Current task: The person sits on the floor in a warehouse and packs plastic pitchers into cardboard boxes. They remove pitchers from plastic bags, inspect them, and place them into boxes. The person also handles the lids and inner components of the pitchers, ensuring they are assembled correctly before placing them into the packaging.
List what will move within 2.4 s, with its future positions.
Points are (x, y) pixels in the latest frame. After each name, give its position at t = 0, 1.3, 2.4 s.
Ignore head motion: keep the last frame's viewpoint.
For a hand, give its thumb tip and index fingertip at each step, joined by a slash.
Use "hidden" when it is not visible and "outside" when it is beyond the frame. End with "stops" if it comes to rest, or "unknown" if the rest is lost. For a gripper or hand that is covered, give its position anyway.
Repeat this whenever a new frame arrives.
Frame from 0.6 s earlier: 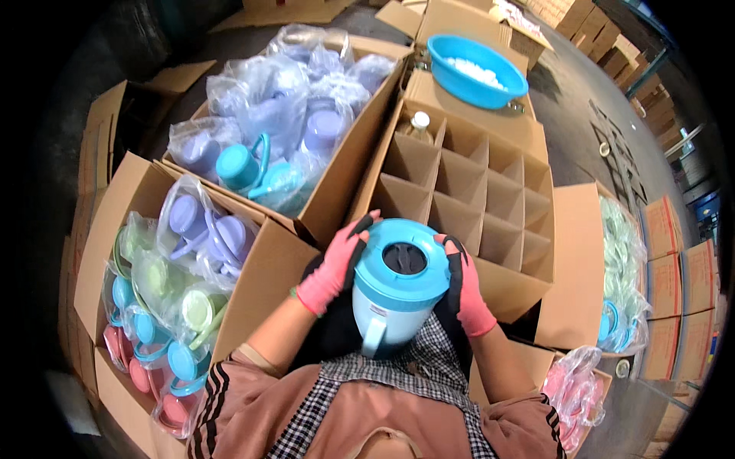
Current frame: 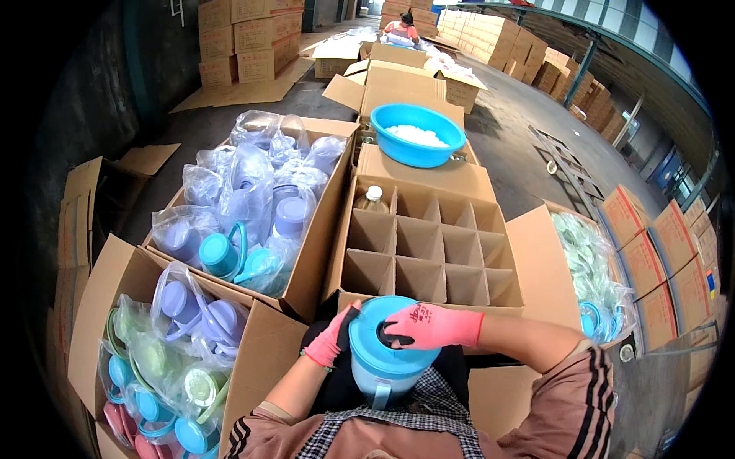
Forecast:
light blue plastic pitcher: (390, 353) (388, 346) (485, 330)
left hand: (354, 300)/(375, 305) (357, 289)/(371, 297) (339, 325)/(341, 328)
right hand: (400, 348)/(395, 337) (371, 396)/(368, 398) (527, 356)/(513, 370)

